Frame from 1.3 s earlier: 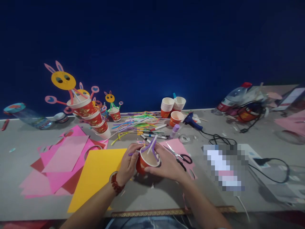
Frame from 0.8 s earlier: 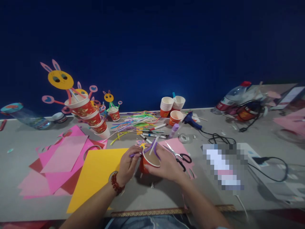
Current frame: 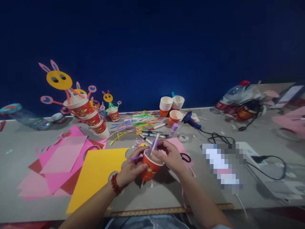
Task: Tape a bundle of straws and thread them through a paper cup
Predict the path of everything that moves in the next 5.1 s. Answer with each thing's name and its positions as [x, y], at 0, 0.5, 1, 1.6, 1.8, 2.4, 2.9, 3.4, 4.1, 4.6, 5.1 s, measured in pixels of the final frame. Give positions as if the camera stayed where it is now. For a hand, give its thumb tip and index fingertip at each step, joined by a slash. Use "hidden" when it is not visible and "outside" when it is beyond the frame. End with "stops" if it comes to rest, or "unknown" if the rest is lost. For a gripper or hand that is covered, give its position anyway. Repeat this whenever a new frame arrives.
red paper cup: [151, 167] [151, 169] [149, 171] [148, 171] [148, 170] [150, 172] [150, 174] [149, 175] [152, 168] stops
bundle of purple and white straws: [153, 148] [152, 151] [151, 152] [150, 152] [149, 151] [152, 153] [151, 154] [154, 155] [158, 151] stops
left hand: [147, 164]/[148, 148] [149, 174]/[148, 148] [147, 172]/[149, 151] [149, 175]/[151, 153] [149, 175]/[150, 154] [151, 180]/[152, 156] [146, 176]/[152, 157] [147, 180]/[151, 158] [143, 157]/[145, 155] [144, 157]/[146, 158] [143, 158]/[145, 158]
right hand: [153, 151]/[154, 148] [151, 151]/[152, 151] [149, 151]/[151, 151] [150, 156]/[152, 153] [149, 155]/[154, 153] [151, 150]/[153, 151] [151, 146]/[153, 148] [148, 158]/[149, 157] [150, 156]/[152, 153] [147, 159]/[149, 157] [147, 159]/[149, 157]

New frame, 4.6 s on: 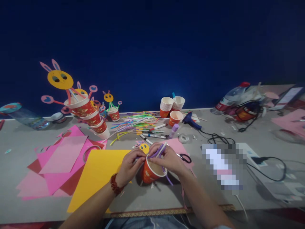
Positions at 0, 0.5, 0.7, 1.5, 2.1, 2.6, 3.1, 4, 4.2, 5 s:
red paper cup: [153, 169] [153, 170] [152, 170] [153, 167] [149, 163] [148, 162] [150, 164] [149, 165] [149, 166] [145, 163]
bundle of purple and white straws: [159, 153] [159, 154] [159, 154] [159, 151] [150, 145] [151, 145] [156, 147] [152, 149] [152, 150] [147, 146]
left hand: [145, 158]/[147, 159] [144, 159]/[146, 159] [144, 159]/[148, 158] [151, 170]/[147, 151] [145, 167]/[146, 148] [147, 166]/[147, 152] [146, 164]/[148, 152] [154, 171]/[150, 155] [154, 173]/[151, 156] [149, 169]/[146, 153]
right hand: [148, 160]/[149, 157] [148, 160]/[150, 158] [149, 159]/[150, 157] [151, 153]/[152, 151] [154, 150]/[155, 151] [155, 154]/[158, 153] [153, 148]/[153, 148] [149, 150]/[146, 149] [148, 151]/[145, 152] [155, 146]/[151, 144]

